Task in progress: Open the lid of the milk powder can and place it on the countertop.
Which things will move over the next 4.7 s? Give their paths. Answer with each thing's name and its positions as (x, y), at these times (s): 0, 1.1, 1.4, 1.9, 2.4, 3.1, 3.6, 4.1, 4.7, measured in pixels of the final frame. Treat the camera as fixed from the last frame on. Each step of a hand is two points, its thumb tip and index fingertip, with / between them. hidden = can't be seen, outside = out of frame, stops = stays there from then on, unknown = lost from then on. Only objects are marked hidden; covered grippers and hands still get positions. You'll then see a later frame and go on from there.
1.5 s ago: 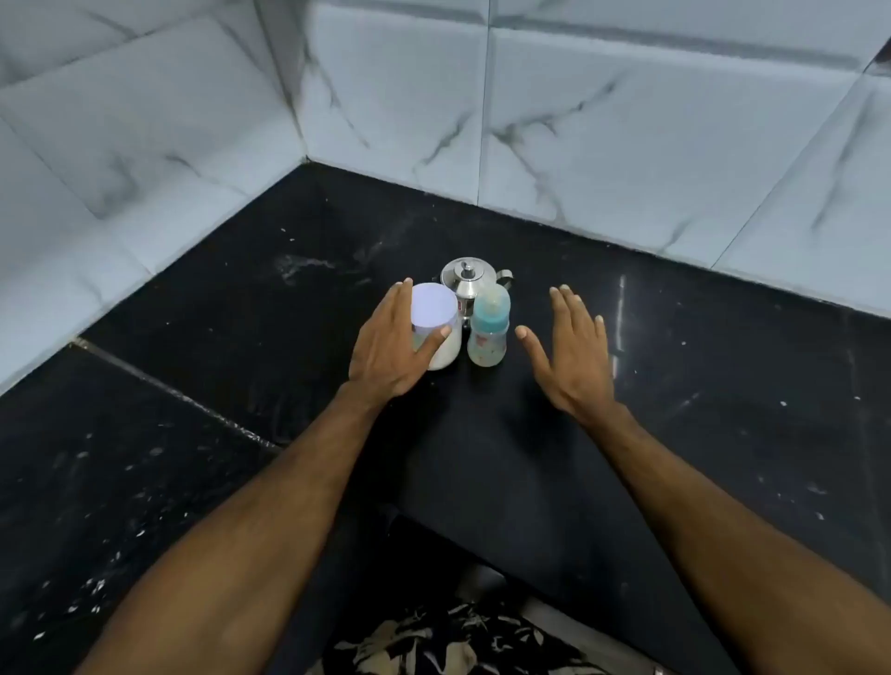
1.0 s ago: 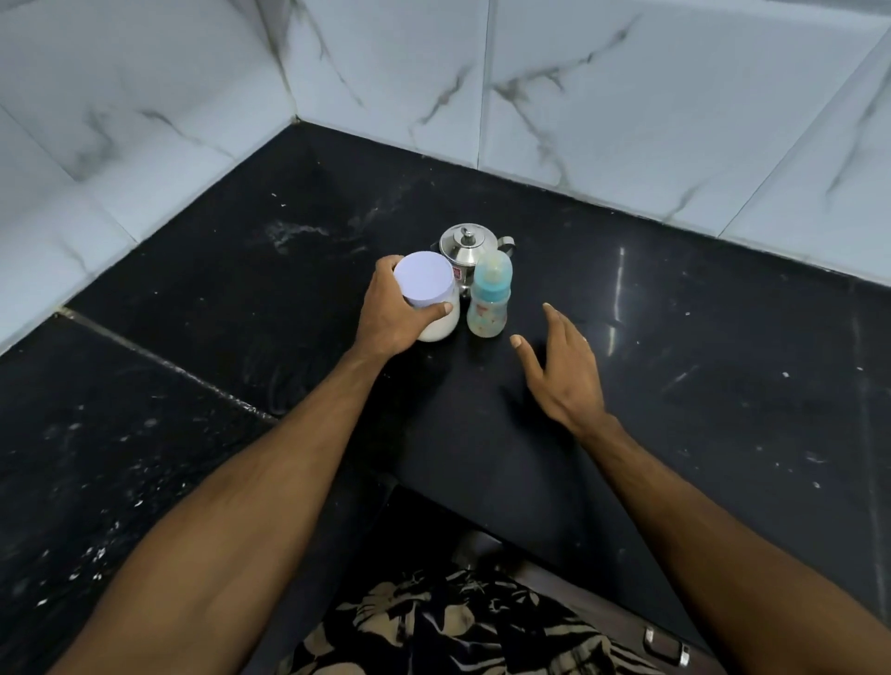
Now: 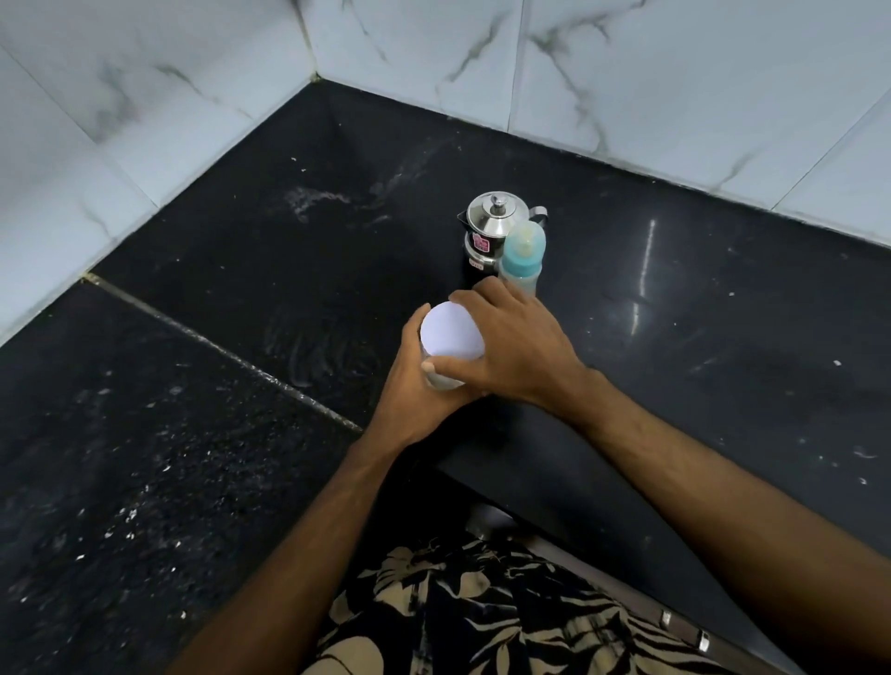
left hand: (495, 385)/(431, 302) (489, 383)/(454, 320) (492, 380)/(443, 316) (488, 376)/(431, 316) (487, 380)/(434, 311) (480, 377)/(435, 322) (464, 396)/(417, 354) (495, 378)/(438, 311) (484, 386)/(442, 321)
right hand: (427, 360)/(452, 296) (444, 368)/(423, 301) (437, 367)/(441, 300) (446, 382)/(420, 294) (428, 373)/(425, 288) (435, 380)/(413, 313) (431, 377)/(417, 298) (427, 367)/(435, 288) (434, 377)/(427, 305)

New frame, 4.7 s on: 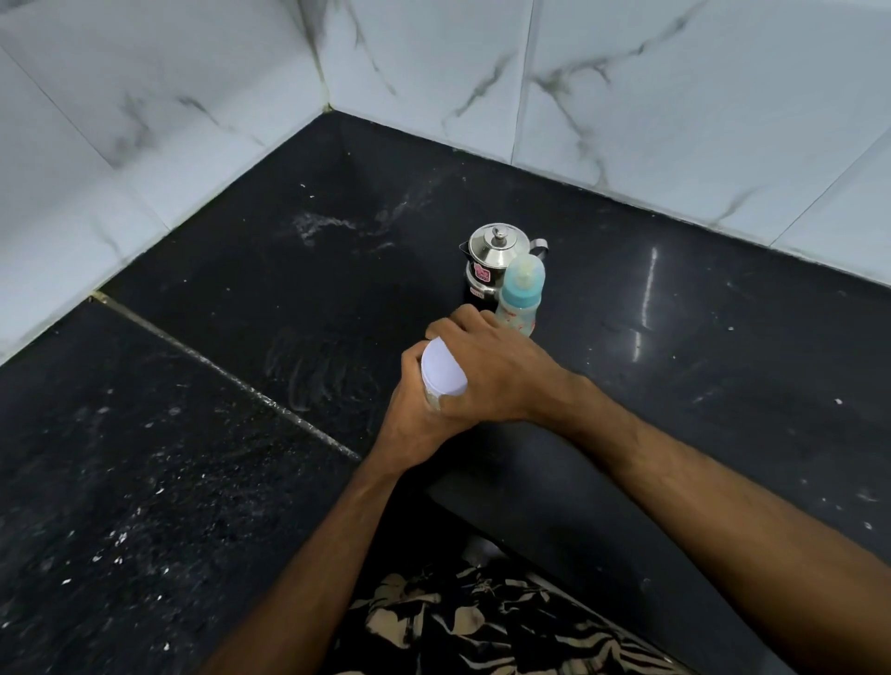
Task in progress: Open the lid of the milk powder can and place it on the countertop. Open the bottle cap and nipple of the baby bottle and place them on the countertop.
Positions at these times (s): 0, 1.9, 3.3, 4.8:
clear milk powder jar: (434, 399) hidden (459, 379) (465, 380)
lavender jar lid: (443, 367) (445, 365) (536, 438) (529, 459)
left hand: (481, 417)/(441, 349) (491, 415)/(442, 343) (490, 415)/(441, 347) (538, 313)/(522, 267)
right hand: (430, 407)/(426, 335) (422, 399)/(434, 315) (515, 471)/(546, 408) (562, 304)/(586, 263)

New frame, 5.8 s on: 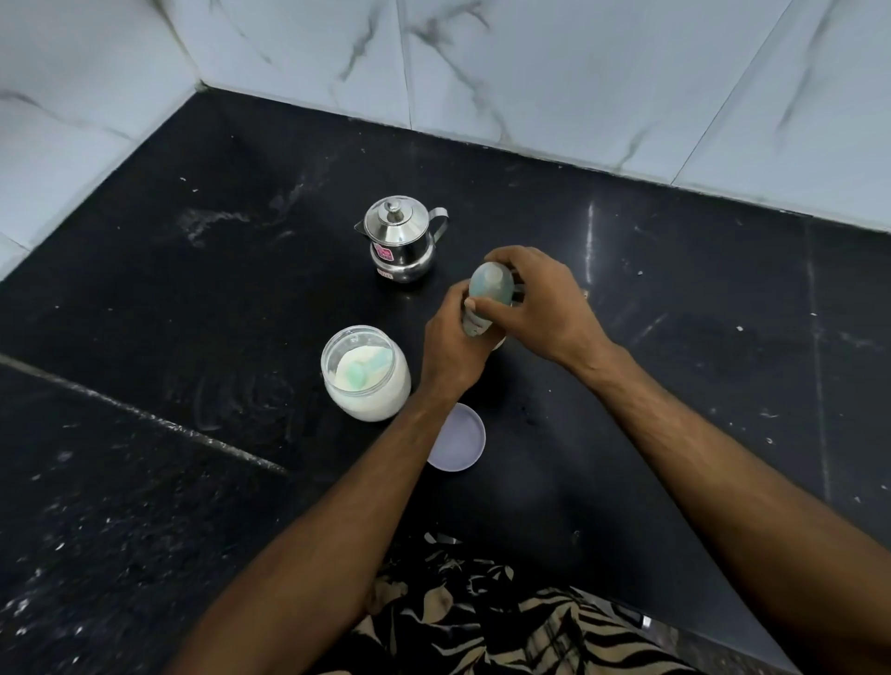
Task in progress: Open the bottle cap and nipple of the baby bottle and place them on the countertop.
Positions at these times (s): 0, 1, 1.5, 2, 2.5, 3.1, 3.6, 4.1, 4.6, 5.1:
clear bottle cap: (491, 283) (561, 257) (565, 284) (573, 275) stops
right hand: (468, 305)/(487, 262) (538, 270)/(564, 237) (545, 299)/(568, 262) (470, 310)/(495, 263) (461, 310)/(494, 279) (468, 321)/(484, 269) (473, 321)/(484, 265) (474, 319)/(482, 271) (473, 324)/(478, 267) (467, 325)/(478, 261)

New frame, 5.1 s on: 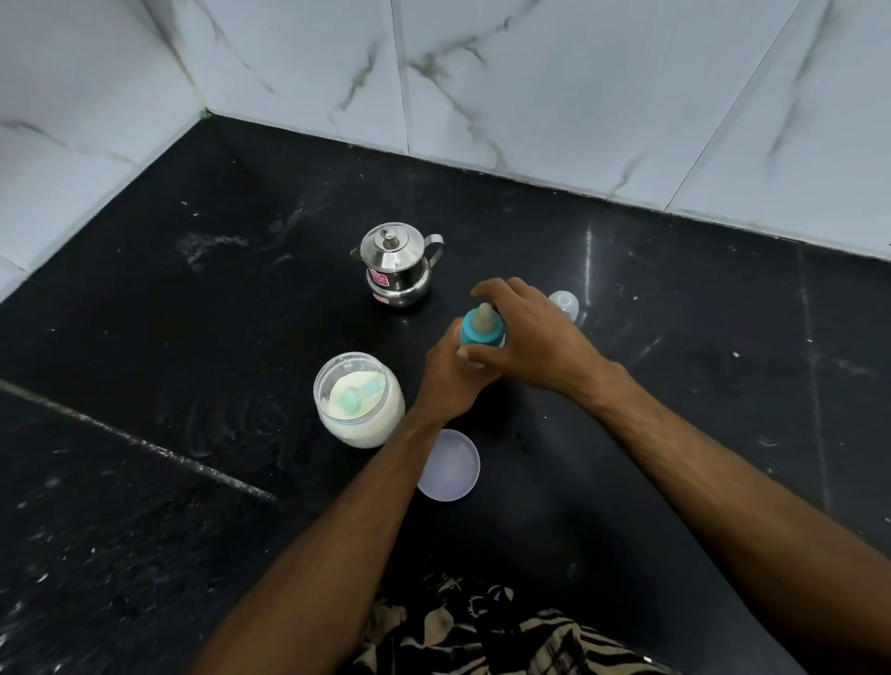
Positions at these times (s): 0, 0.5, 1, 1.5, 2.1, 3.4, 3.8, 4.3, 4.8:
baby bottle body: (473, 360) (471, 359) (471, 355) (473, 357) (472, 358) (481, 342) stops
bottle nipple with teal ring: (483, 324) (483, 323) (484, 326) (484, 326) (484, 321) (581, 357) (576, 373) (565, 416) (565, 416)
left hand: (511, 362)/(484, 322) (509, 360)/(483, 324) (508, 358)/(482, 322) (510, 361)/(484, 322) (511, 360)/(485, 320) (507, 364)/(483, 331) (506, 365)/(483, 327) (506, 376)/(446, 318) (455, 464)/(437, 421)
right hand: (461, 353)/(472, 288) (467, 347)/(466, 287) (464, 351)/(474, 276) (462, 359)/(475, 275) (466, 351)/(470, 282) (551, 373)/(566, 331) (557, 395)/(567, 339) (552, 402)/(573, 327) (510, 394)/(520, 353)

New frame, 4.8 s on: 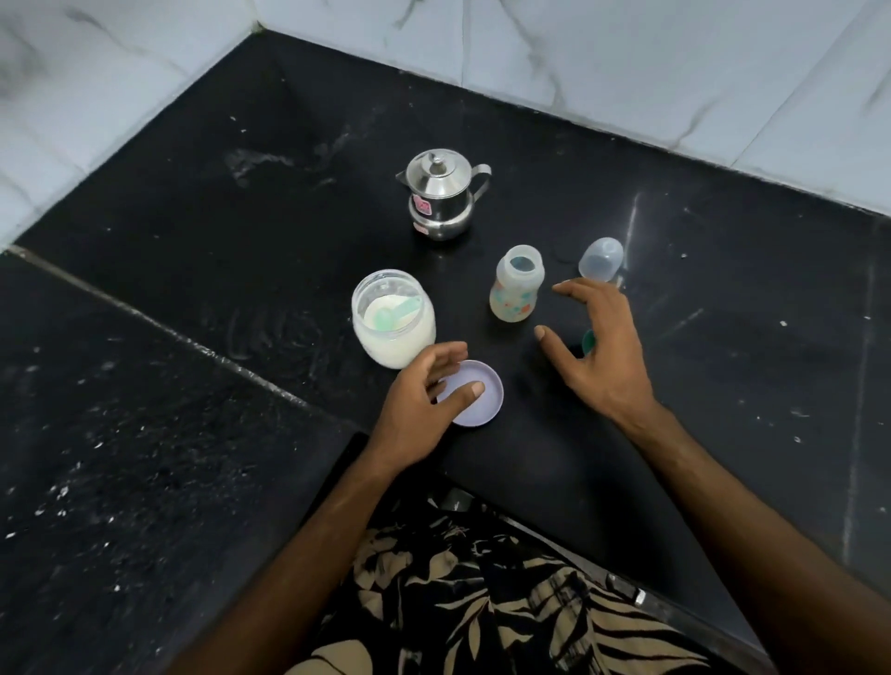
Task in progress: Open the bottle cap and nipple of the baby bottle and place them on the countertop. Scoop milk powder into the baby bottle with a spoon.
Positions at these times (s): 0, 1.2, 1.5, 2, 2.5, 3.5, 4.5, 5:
clear milk powder jar: (394, 320) (392, 329) (390, 332) (381, 338) (381, 336) (383, 329) (396, 324) (394, 319)
mint green measuring scoop: (394, 313) (387, 324) (382, 318) (378, 346) (377, 350) (381, 334) (396, 314) (404, 300)
left hand: (480, 389)/(466, 348) (426, 361)/(373, 292) (422, 365)/(365, 298) (422, 367)/(366, 302) (424, 369)/(366, 301) (428, 361)/(372, 291) (427, 359)/(370, 288) (424, 354)/(373, 287)
right hand: (542, 329)/(558, 289) (395, 306)/(405, 282) (394, 306)/(410, 294) (381, 330)/(389, 325) (386, 339)/(387, 344) (393, 319)/(396, 328) (423, 297)/(426, 305) (431, 281)/(434, 294)

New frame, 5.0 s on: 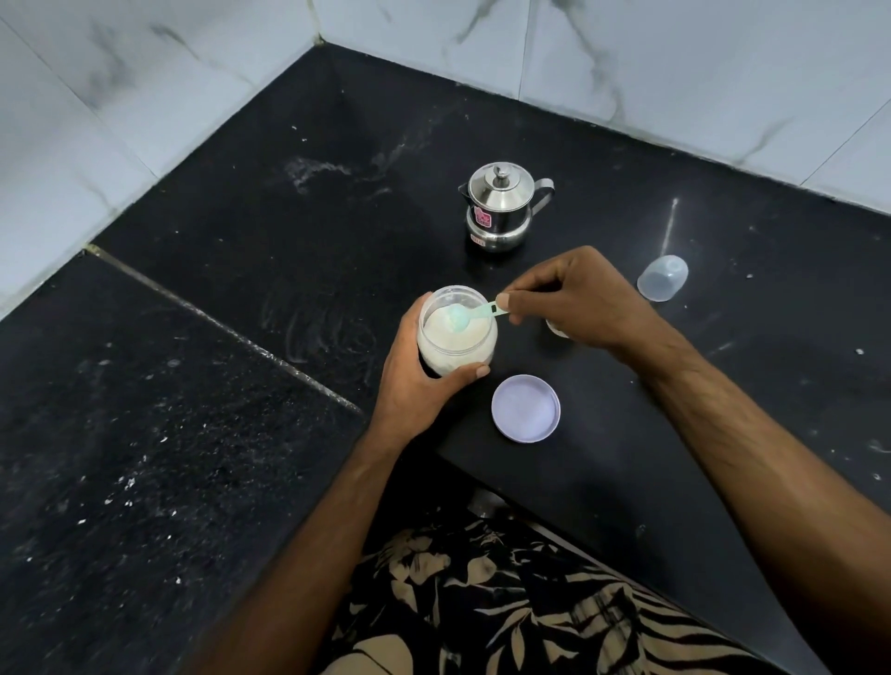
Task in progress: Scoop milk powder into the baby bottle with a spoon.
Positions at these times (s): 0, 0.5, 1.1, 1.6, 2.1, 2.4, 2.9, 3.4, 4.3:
baby bottle body: (557, 328) (557, 328) (557, 328) (557, 328) (579, 300) stops
mint green measuring scoop: (471, 313) (483, 305) (552, 256) (621, 242) (620, 265) (618, 267) (600, 282) (601, 278) (602, 274)
left hand: (486, 368)/(436, 299) (484, 365)/(439, 296) (496, 318)/(432, 235) (612, 313)/(550, 232) (608, 326)/(556, 272) (603, 313)/(567, 271) stops
right hand: (502, 296)/(504, 310) (517, 287)/(513, 298) (595, 237)/(590, 249) (668, 227)/(660, 234) (665, 247)/(657, 257) (653, 251)/(646, 255) (606, 279)/(596, 273) (617, 279)/(603, 270) (613, 270)/(602, 266)

